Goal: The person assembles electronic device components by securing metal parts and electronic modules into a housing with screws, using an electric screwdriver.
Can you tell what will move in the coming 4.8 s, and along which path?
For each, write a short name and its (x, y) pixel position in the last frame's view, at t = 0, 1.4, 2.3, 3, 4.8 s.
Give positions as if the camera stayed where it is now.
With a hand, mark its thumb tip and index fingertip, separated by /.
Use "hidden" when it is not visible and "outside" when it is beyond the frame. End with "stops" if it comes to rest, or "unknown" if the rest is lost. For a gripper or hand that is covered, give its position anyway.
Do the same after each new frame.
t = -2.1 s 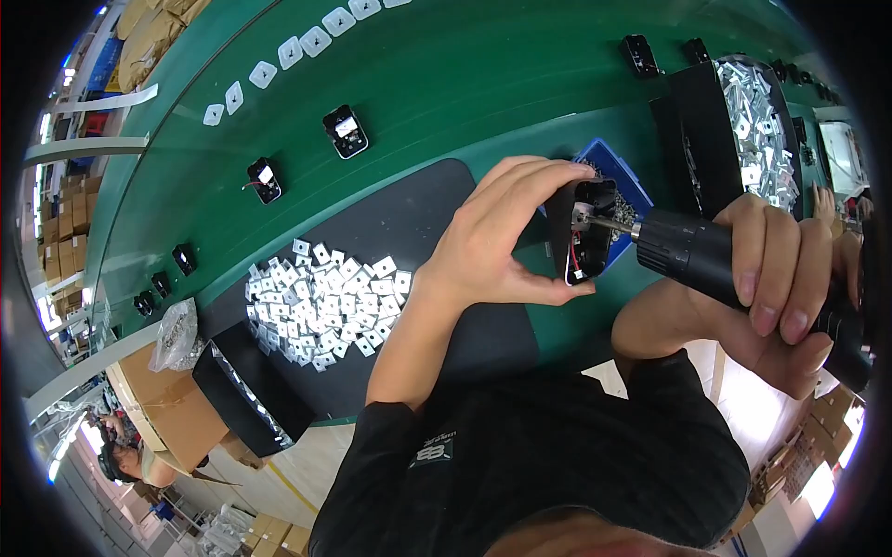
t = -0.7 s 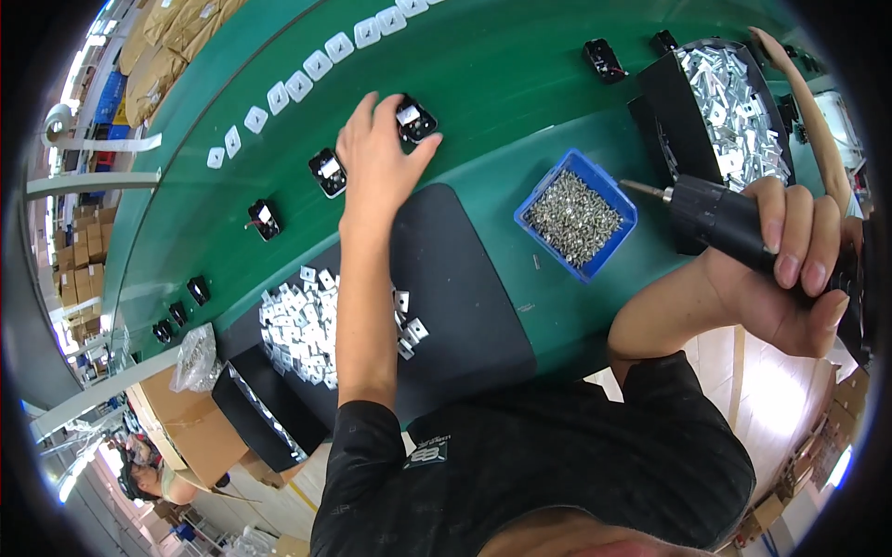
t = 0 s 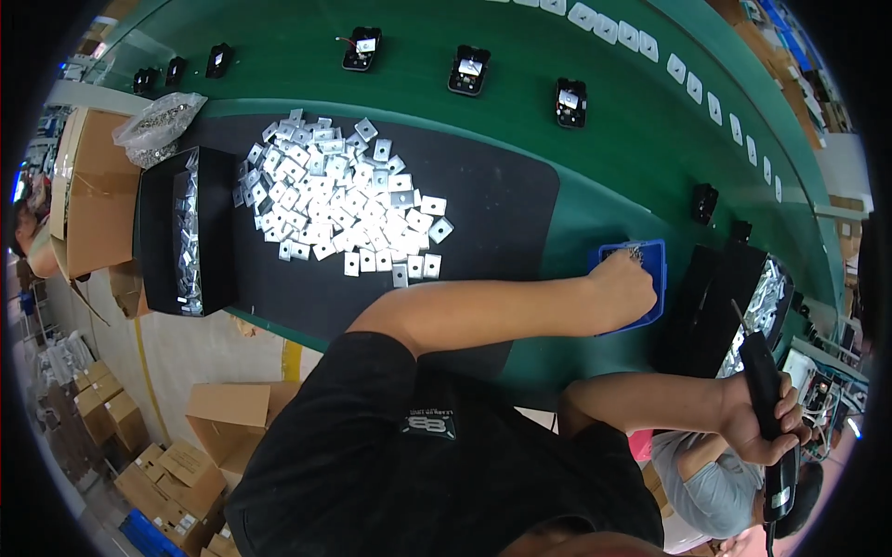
black electric screwdriver: (769, 411) (751, 408) (751, 405) (758, 409) (752, 376)
small silver screw: hidden (683, 297) (682, 296) (699, 299) (701, 301)
left hand: (624, 305)/(619, 303) (666, 304)/(685, 289) (670, 299)/(684, 289) (681, 305)/(698, 293) (499, 234)/(505, 224)
right hand: (783, 457)/(803, 443) (769, 483)/(804, 454) (768, 482)/(804, 453) (776, 473)/(798, 448) (787, 449)/(814, 421)

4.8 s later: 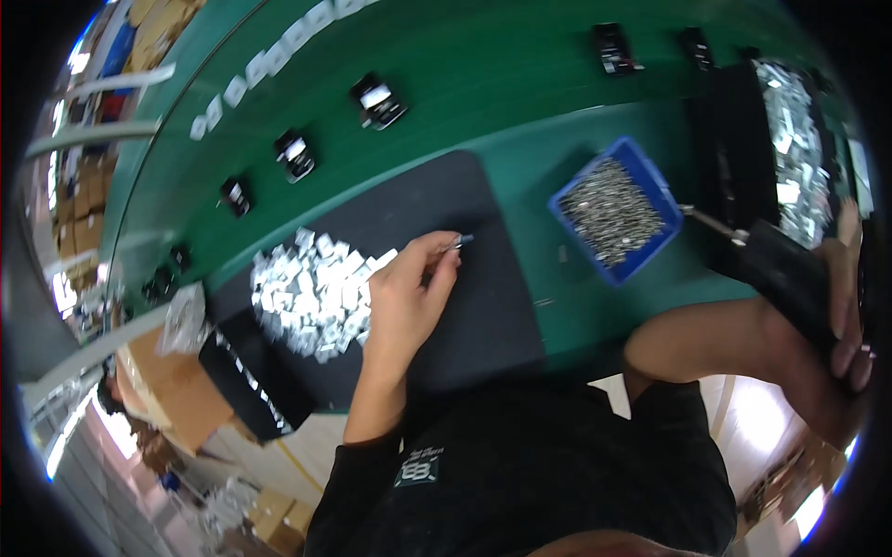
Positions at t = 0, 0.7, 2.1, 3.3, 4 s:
black electric screwdriver: (806, 292) (845, 323) (830, 311) (821, 311) (834, 337)
black plastic device housing: (612, 49) (612, 49) (627, 159) (665, 209) (679, 248)
square metal plate with hole: (461, 241) (638, 42) (666, 145) (696, 195) (703, 239)
small silver screw: (686, 209) (774, 208) (715, 192) (671, 196) hidden
left hand: (449, 250)/(450, 238) (600, 50)/(594, 44) (605, 203)/(607, 99) (631, 253)/(665, 146) (633, 284)/(681, 188)

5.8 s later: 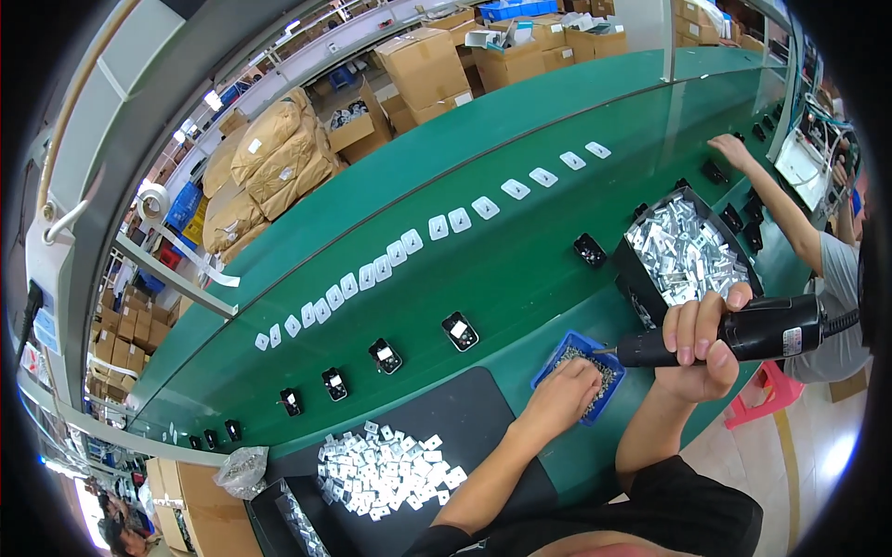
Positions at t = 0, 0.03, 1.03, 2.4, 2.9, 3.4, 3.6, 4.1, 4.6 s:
black electric screwdriver: (722, 334) (720, 334) (656, 351) (659, 355) (697, 336) (689, 328) (686, 325) (663, 333) (708, 331)
square metal plate with hole: hidden hidden hidden hidden (422, 431) (432, 440) (439, 435) (472, 403) (558, 252)
small silver screw: hidden hidden (581, 366) (572, 378) (604, 357) (600, 356) (598, 356) (567, 355) (600, 344)
left hand: (595, 385)/(592, 382) (596, 383)/(592, 381) (582, 372)/(578, 358) (580, 385)/(573, 367) (534, 357)/(533, 342) (443, 450)/(428, 440) (443, 447)/(432, 437) (465, 409)/(462, 405) (555, 255)/(547, 252)
right hand: (719, 352)/(732, 290) (717, 349)/(731, 288) (702, 377)/(714, 310) (714, 380)/(719, 309) (766, 323)/(755, 318) unknown

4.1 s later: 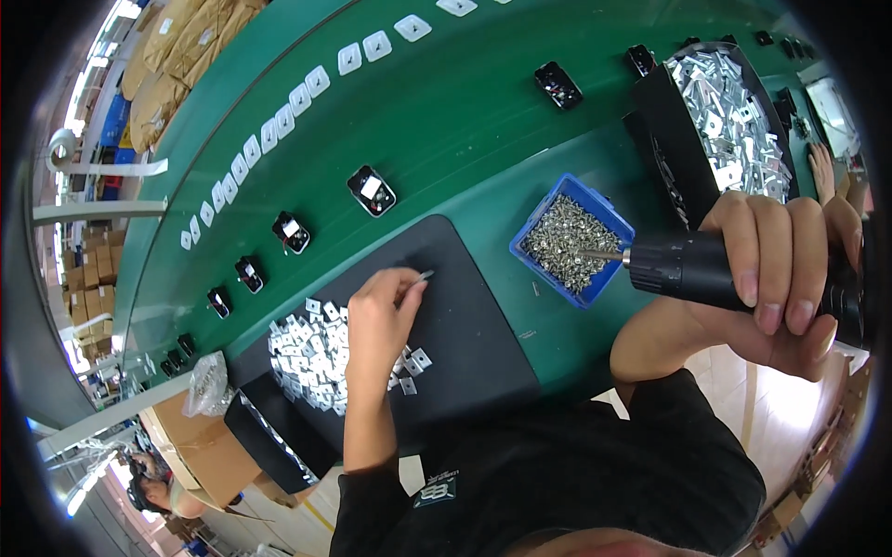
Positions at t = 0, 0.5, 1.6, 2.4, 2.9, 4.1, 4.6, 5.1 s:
black electric screwdriver: (746, 273) (808, 313) (809, 305) (774, 284) (698, 251) (703, 279) (763, 306) (782, 269)
black plastic device housing: (557, 85) (557, 85) (557, 85) (533, 170) (543, 239) (551, 266) (483, 186) (440, 155)
square metal plate with hole: (425, 274) (547, 73) (539, 97) (526, 162) (539, 230) (552, 253) (481, 185) (440, 151)
small silver screw: (578, 252) (655, 269) (651, 257) (617, 232) (531, 225) hidden hidden hidden
left hand: (418, 281)/(413, 275) (541, 77)/(530, 72) (531, 86)/(517, 58) (542, 204)/(520, 119) (548, 275)/(534, 187) (544, 294)/(550, 206) (501, 214)/(463, 152) (462, 178)/(422, 122)

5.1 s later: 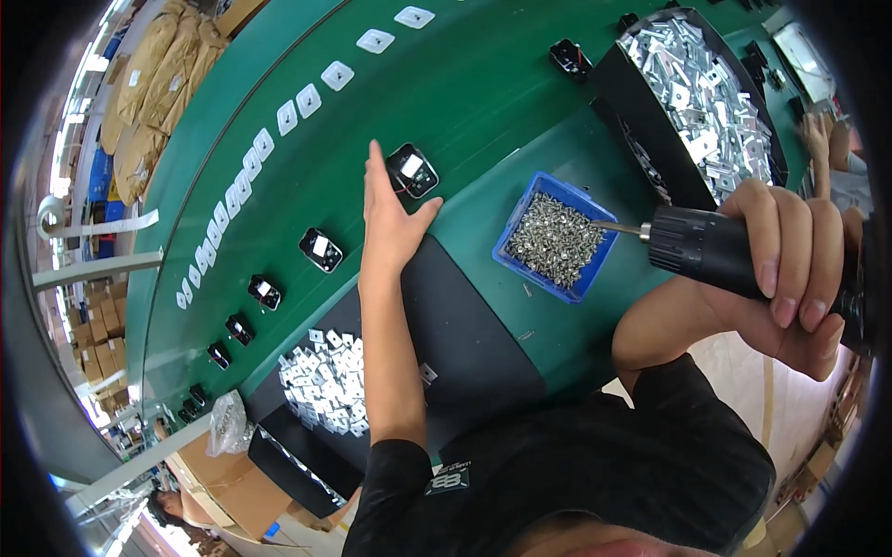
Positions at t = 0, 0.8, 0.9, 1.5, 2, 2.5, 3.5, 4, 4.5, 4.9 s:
black electric screwdriver: (760, 262) (804, 266) (792, 265) (759, 264) (756, 278) (741, 282) hidden hidden (697, 238) (752, 234)
square metal plate with hole: hidden hidden hidden hidden hidden hidden hidden (376, 347) (380, 327) (458, 182)
small silver screw: hidden hidden hidden (540, 224) (551, 240) (552, 222) hidden hidden (574, 221) (616, 191)
left hand: (434, 198)/(385, 150) (577, 254)/(575, 246) (578, 251)/(574, 243) (525, 238)/(524, 228) (535, 242)/(541, 241) (532, 222)/(545, 229) (368, 344)/(351, 346) (382, 349)/(374, 344) (376, 350)/(368, 348) (456, 192)/(445, 186)
right hand: (819, 355)/(855, 280) (778, 305)/(814, 221) (780, 302)/(812, 221) (757, 303)/(792, 217) (755, 315)/(796, 232) (753, 356)/(803, 263) unknown

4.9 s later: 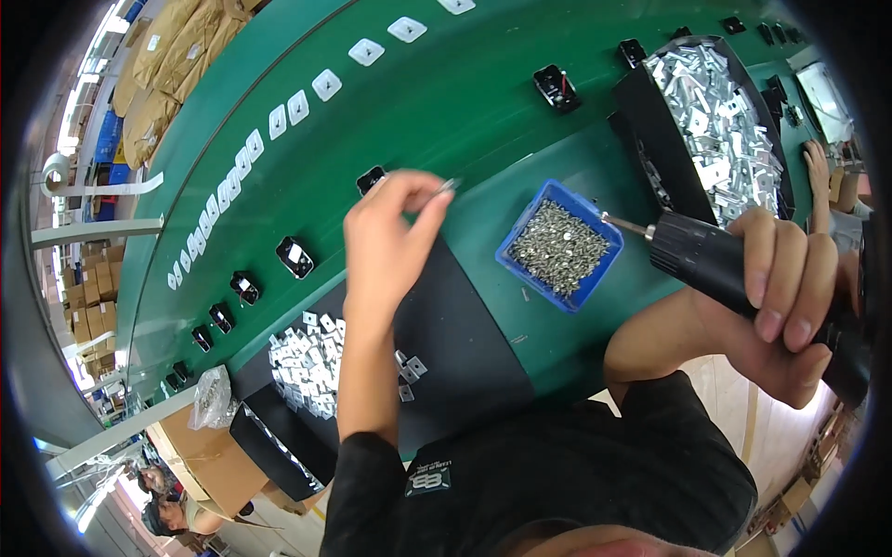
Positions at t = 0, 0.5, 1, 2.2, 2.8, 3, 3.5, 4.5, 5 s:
black electric screwdriver: (753, 283) (803, 300) (798, 291) hidden (786, 308) (758, 309) (686, 285) (668, 298) (710, 303)
black plastic device housing: (556, 89) (556, 89) (556, 89) (533, 98) (534, 96) (527, 127) (504, 243) (509, 267) (503, 214)
square metal plate with hole: (447, 187) (541, 90) (539, 91) (528, 96) (526, 98) (517, 126) (516, 226) (525, 248) hidden
small silver screw: (605, 217) (644, 213) (633, 210) hidden (610, 232) (595, 239) (517, 239) (496, 260) hidden
left hand: (444, 197)/(433, 190) (539, 94)/(531, 89) (538, 99)/(532, 96) (529, 98)/(516, 85) (535, 133)/(512, 74) (534, 170)/(505, 101) (539, 273)/(505, 189) (545, 291)/(516, 206) (522, 236)/(500, 168)

